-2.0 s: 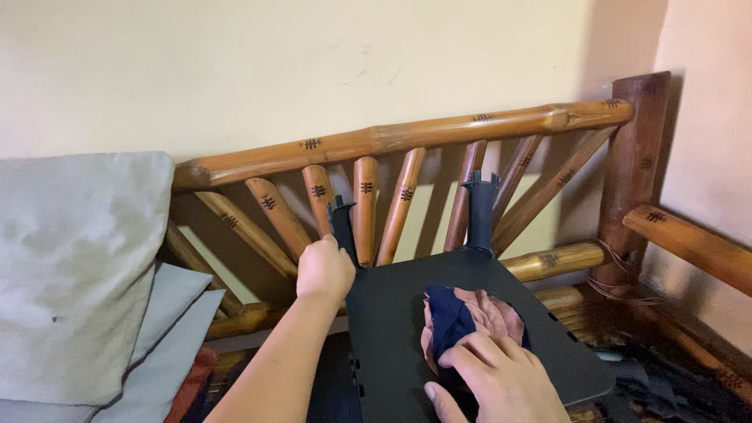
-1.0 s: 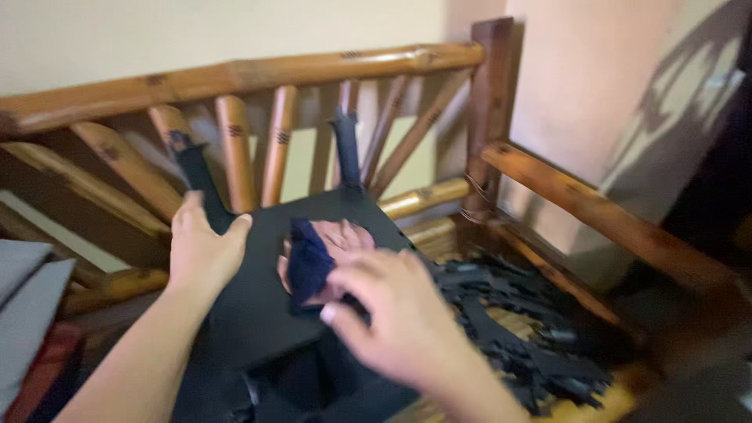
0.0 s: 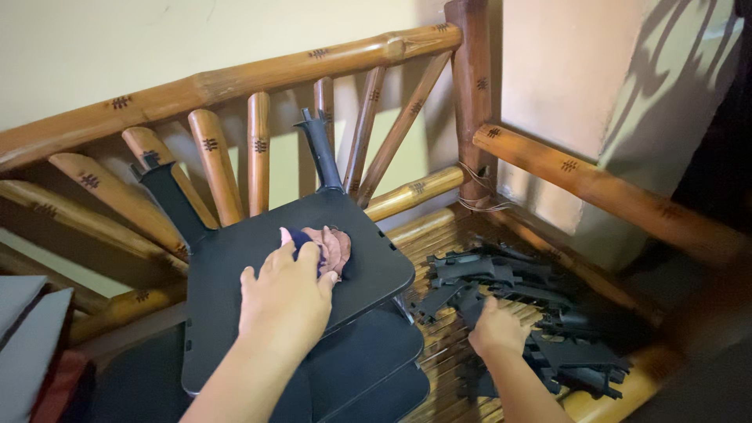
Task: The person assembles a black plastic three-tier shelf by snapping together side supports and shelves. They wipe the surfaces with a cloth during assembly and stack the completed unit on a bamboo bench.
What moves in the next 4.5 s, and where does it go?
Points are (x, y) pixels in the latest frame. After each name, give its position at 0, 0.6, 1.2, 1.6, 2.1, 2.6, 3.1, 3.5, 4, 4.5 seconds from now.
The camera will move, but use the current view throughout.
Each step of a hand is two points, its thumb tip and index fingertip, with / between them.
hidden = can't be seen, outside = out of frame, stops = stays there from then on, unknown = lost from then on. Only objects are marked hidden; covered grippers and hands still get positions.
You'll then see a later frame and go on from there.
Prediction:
pink and navy cloth: (317, 253) (317, 252) (318, 252) (417, 283) (310, 249) (372, 309) (284, 241) (376, 308) (254, 220) (266, 265)
black plastic side support: (472, 308) (462, 320) (467, 224) (426, 270) (357, 347) (328, 273) (339, 342) (357, 256) (379, 281) (373, 280)
left hand: (331, 279)/(310, 253) (336, 276)/(316, 252) (337, 272)/(324, 252) (409, 336)/(399, 320) (324, 289)/(322, 276) (388, 365)/(367, 347) (299, 295)/(287, 279) (372, 376)/(369, 353) (259, 257)/(249, 244) (333, 278)/(321, 251)
right hand: (479, 332)/(493, 304) (461, 330)/(482, 327) (481, 230)/(481, 238) (438, 260)/(413, 244) (388, 313)/(341, 315) (417, 310)/(379, 288) (374, 328)/(334, 314) (420, 304)/(383, 285) (437, 289)/(384, 285) (426, 287)/(379, 289)

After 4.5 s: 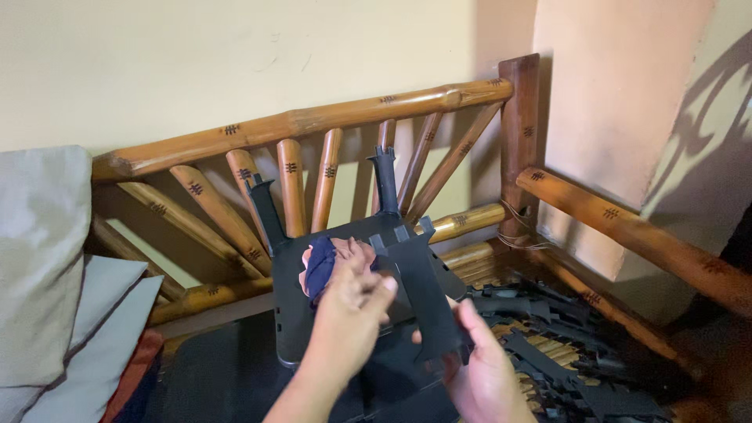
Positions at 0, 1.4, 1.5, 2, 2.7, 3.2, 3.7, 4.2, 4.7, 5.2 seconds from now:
black plastic side support: (424, 291) (470, 209) (465, 208) (443, 203) (432, 212) (433, 215) (434, 213) (435, 217) (427, 219) (427, 219)
black plastic side support: (512, 412) (512, 412) (512, 412) (512, 412) (512, 412) (512, 412) (512, 412) (512, 412) (512, 412) (500, 378)
left hand: (393, 284)/(383, 262) (436, 293)/(420, 270) (441, 297)/(422, 276) (440, 323)/(420, 272) (422, 316)/(418, 281) (422, 321)/(417, 282) (421, 318)/(417, 281) (423, 315)/(418, 285) (423, 313)/(416, 275) (417, 275)/(390, 248)
right hand: (470, 302)/(428, 300) (463, 232)/(473, 238) (459, 228)/(470, 233) (442, 229)/(451, 226) (427, 216)/(457, 229) (430, 222)/(453, 238) (432, 222)/(450, 238) (435, 225)/(456, 242) (505, 384)/(510, 383) (500, 402)/(507, 383)

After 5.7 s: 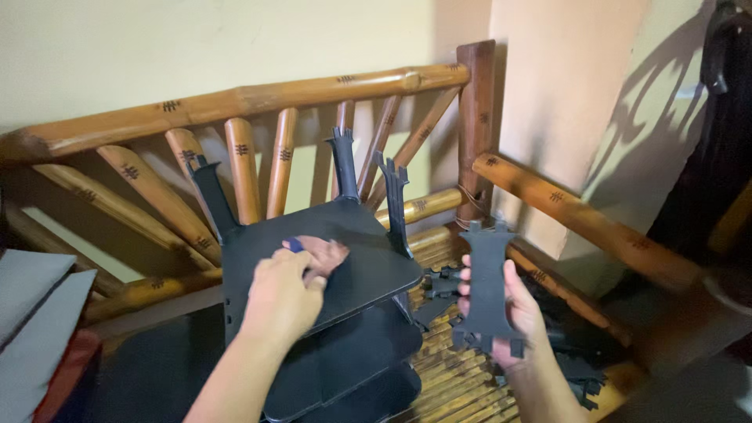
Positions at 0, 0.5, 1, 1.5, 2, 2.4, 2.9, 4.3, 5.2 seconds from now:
pink and navy cloth: (313, 258) (410, 278) (347, 241) (407, 319) (350, 265) (320, 234) (328, 264) stops
black plastic side support: (488, 288) (450, 343) (360, 357) (427, 284) (403, 344) (381, 332) (407, 351) (244, 257) (208, 268)
left hand: (319, 283)/(316, 274) (435, 319)/(433, 300) (356, 257)/(357, 245) (430, 364)/(429, 349) (374, 308)/(371, 295) (326, 244)/(323, 228) (361, 344)/(368, 313) (246, 345)/(226, 317) (252, 344)/(238, 320)
right hand: (511, 262)/(470, 260) (450, 287)/(432, 270) (379, 316)/(361, 291) (446, 284)/(436, 255) (401, 305)/(389, 298) (400, 297)/(371, 283) (397, 312)/(375, 322) (250, 280)/(246, 247) (221, 286)/(231, 269)

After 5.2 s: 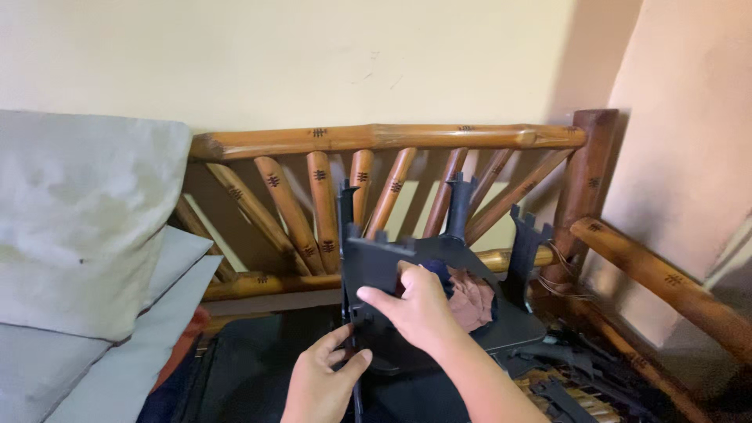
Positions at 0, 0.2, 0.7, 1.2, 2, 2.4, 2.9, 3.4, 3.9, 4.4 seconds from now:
pink and navy cloth: (461, 296) (461, 296) (461, 296) (461, 296) (461, 296) (461, 296) (441, 288) (399, 313) (291, 398) (293, 401)
black plastic side support: (374, 276) (394, 265) (379, 262) (375, 263) (355, 271) (356, 273) (335, 280) stops
black plastic shelf panel: (270, 364) (270, 364) (270, 364) (270, 364) (270, 364) (270, 364) (270, 364) (278, 360) (288, 365) (286, 362)
left hand: (370, 352)/(354, 325) (375, 351)/(359, 324) (378, 352)/(360, 325) (378, 353)/(360, 323) (377, 356)/(363, 322) (380, 353)/(370, 320) (321, 349)/(308, 333) (228, 413)/(204, 408) (224, 414)/(226, 418) (234, 391)/(255, 412)
right hand: (365, 293)/(372, 280) (381, 268)/(383, 276) (372, 261)/(384, 268) (377, 264)/(386, 272) (358, 284)/(368, 288) (358, 285)/(368, 287) (420, 302)/(454, 285) (416, 323)/(429, 331) (295, 411)/(307, 400) (287, 422)/(310, 389)

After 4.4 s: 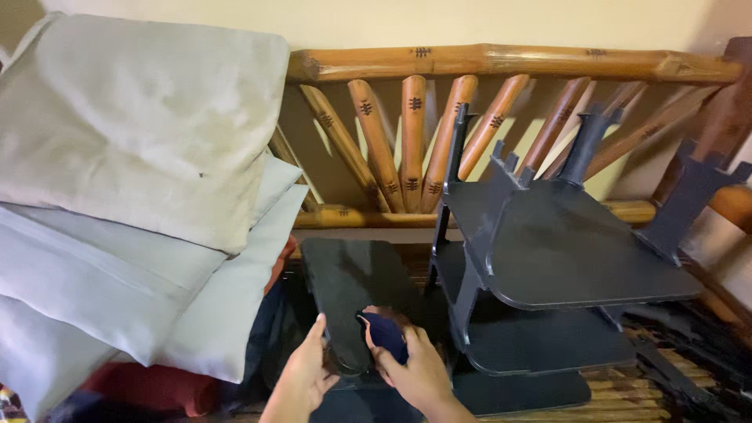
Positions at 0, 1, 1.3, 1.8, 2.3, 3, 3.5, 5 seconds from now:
pink and navy cloth: (385, 335) (323, 300) (362, 196) (289, 230) (362, 263) (407, 212) (414, 231) (372, 354)
black plastic shelf panel: (362, 300) (348, 275) (360, 292) (368, 296) (334, 284) (333, 278) (330, 275) (249, 255)
left hand: (322, 320)/(338, 341) (282, 313)/(297, 290) (323, 363)/(332, 315) (310, 367)/(324, 320) (290, 352)/(298, 310) (285, 355)/(293, 320) (264, 370)/(292, 326) (239, 338)/(229, 303)
right hand: (381, 353)/(396, 326) (305, 350)/(302, 289) (351, 199)/(352, 176) (292, 256)/(288, 208) (361, 272)/(374, 245) (408, 220)/(418, 209) (418, 235)/(424, 220) (364, 339)/(378, 297)

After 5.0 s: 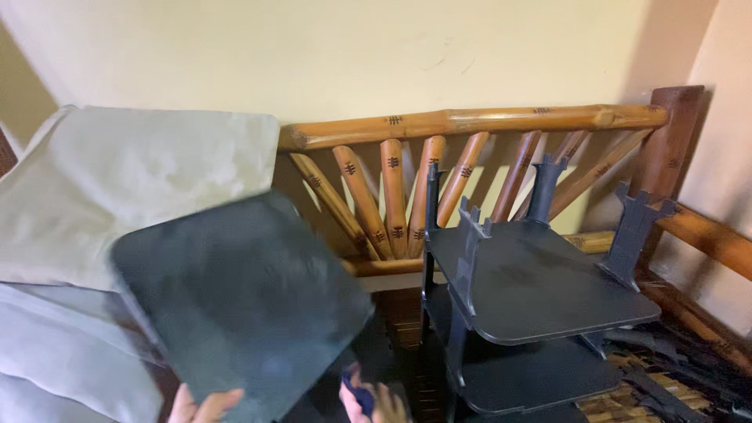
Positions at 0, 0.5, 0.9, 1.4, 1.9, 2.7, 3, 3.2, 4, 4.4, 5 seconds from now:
pink and navy cloth: (364, 396) (392, 394) hidden hidden hidden hidden hidden hidden hidden hidden hidden
black plastic side support: (466, 258) (466, 258) (466, 258) (466, 258) (466, 258) (466, 258) (466, 258) (466, 258) (554, 287) (570, 310) (572, 316)
black plastic shelf panel: (241, 308) (300, 316) (249, 269) (342, 239) (472, 298) (551, 150) (549, 154) (555, 157) (576, 187) (574, 200) (578, 201)
black plastic tiered shelf unit: (529, 327) (529, 327) (529, 327) (529, 327) (529, 327) (529, 327) (529, 327) (529, 327) (558, 311) (557, 315) (570, 329)
left hand: (233, 392)/(222, 358) (236, 355)/(243, 334) (274, 329)/(284, 310) (280, 299)/(300, 280) (322, 268)/(341, 254) (485, 156)/(491, 165) (472, 169)/(482, 183) (464, 227)/(443, 194) (571, 329)/(522, 293) (591, 341)/(550, 296) (523, 213)/(524, 226)
right hand: (356, 382)/(367, 338) (422, 329)/(434, 310) (375, 347)/(384, 318) (534, 286)/(508, 256) (653, 240)/(603, 244) (651, 159)/(621, 168) (592, 180)/(583, 185) (612, 181)/(606, 186) (679, 198)/(667, 192) (692, 203)/(657, 198) (678, 217)/(653, 215)

